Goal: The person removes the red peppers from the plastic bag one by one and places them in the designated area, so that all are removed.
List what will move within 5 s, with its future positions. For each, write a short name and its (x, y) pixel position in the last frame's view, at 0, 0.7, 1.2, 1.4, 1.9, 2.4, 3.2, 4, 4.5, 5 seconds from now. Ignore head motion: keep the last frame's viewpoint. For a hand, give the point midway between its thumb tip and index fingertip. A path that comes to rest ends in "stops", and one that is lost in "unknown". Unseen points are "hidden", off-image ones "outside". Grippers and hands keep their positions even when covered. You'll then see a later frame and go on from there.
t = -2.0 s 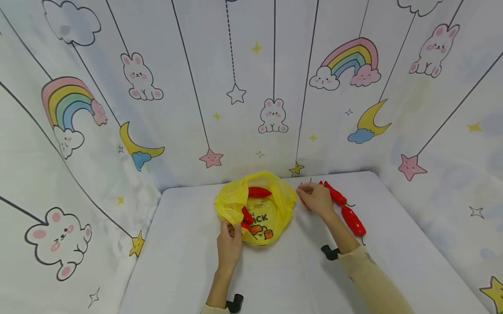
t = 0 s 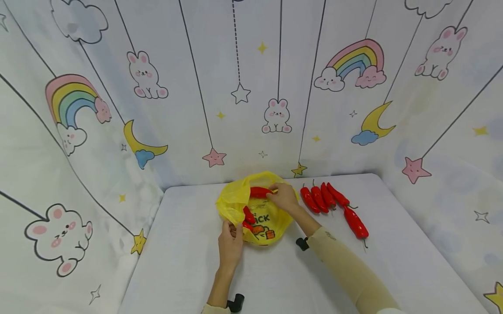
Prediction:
red chili pepper: (259, 193) (260, 192) (260, 193) (260, 193) (260, 194) (262, 192) (266, 194) (270, 192) (281, 194) (288, 195)
right hand: (270, 192) (272, 194) (271, 196) (272, 197) (273, 197) (276, 193) (279, 189) (283, 184) (293, 181) (298, 181)

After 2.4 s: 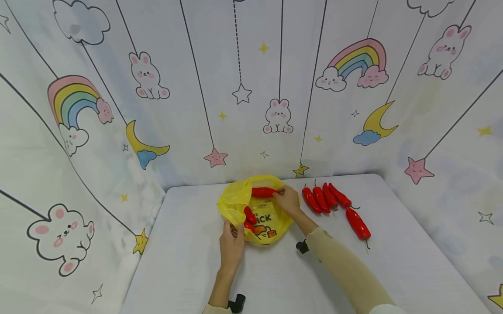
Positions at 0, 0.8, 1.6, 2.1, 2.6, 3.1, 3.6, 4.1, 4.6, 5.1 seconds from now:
red chili pepper: (263, 193) (267, 194) (272, 193) (282, 194) (290, 195) (298, 196) (308, 196) (317, 199) (325, 202) (333, 207)
right hand: (277, 193) (280, 189) (284, 184) (295, 181) (300, 181) (308, 180) (316, 182) (325, 184) (332, 188) (338, 191)

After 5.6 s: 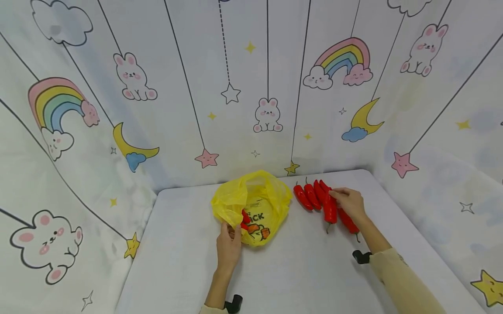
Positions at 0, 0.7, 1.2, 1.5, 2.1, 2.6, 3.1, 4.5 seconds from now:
red chili pepper: (330, 208) (336, 214) (336, 218) stops
right hand: (334, 191) (338, 198) (336, 202) (336, 202) (337, 204) (331, 197) (326, 193) (302, 187)

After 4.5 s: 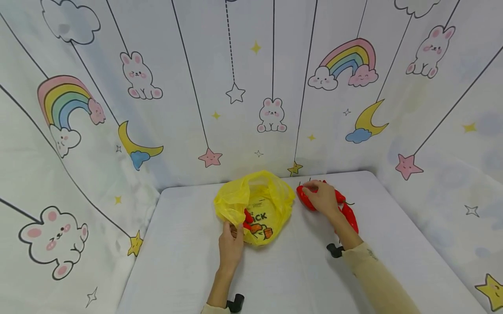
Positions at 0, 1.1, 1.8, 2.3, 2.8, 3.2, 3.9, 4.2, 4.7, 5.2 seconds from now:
right hand: (306, 187) (291, 187) (278, 193) (269, 197) (259, 203) (254, 206) (248, 210) (245, 211) (244, 215) (245, 216)

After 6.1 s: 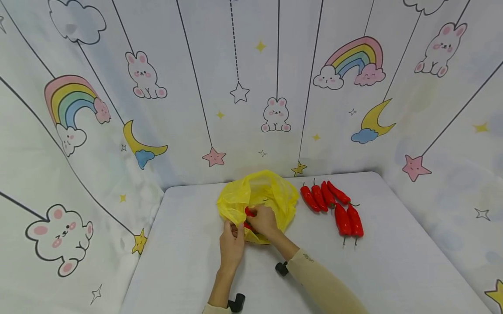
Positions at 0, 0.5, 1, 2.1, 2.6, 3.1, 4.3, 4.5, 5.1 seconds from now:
red chili pepper: (249, 211) (251, 210) (253, 208) (257, 204) (262, 201) (268, 200) (291, 199) (296, 201) (314, 207)
right hand: (250, 215) (253, 214) (257, 213) (263, 212) (270, 210) (275, 210) (299, 210) (304, 212) (322, 219)

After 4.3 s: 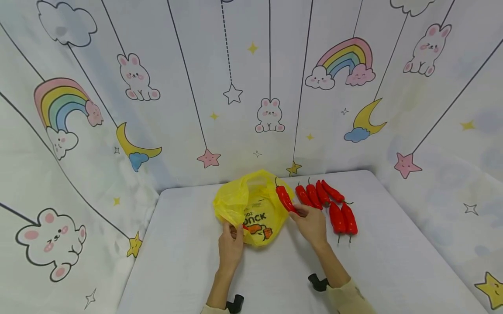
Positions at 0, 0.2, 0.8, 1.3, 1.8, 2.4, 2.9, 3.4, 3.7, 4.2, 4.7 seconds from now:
red chili pepper: (284, 198) (290, 200) (308, 206) (322, 213) (328, 218) (329, 222) stops
right hand: (294, 210) (299, 211) (316, 217) (329, 225) (335, 230) (337, 233) (336, 235) (337, 233) (336, 228) (320, 215) (291, 210)

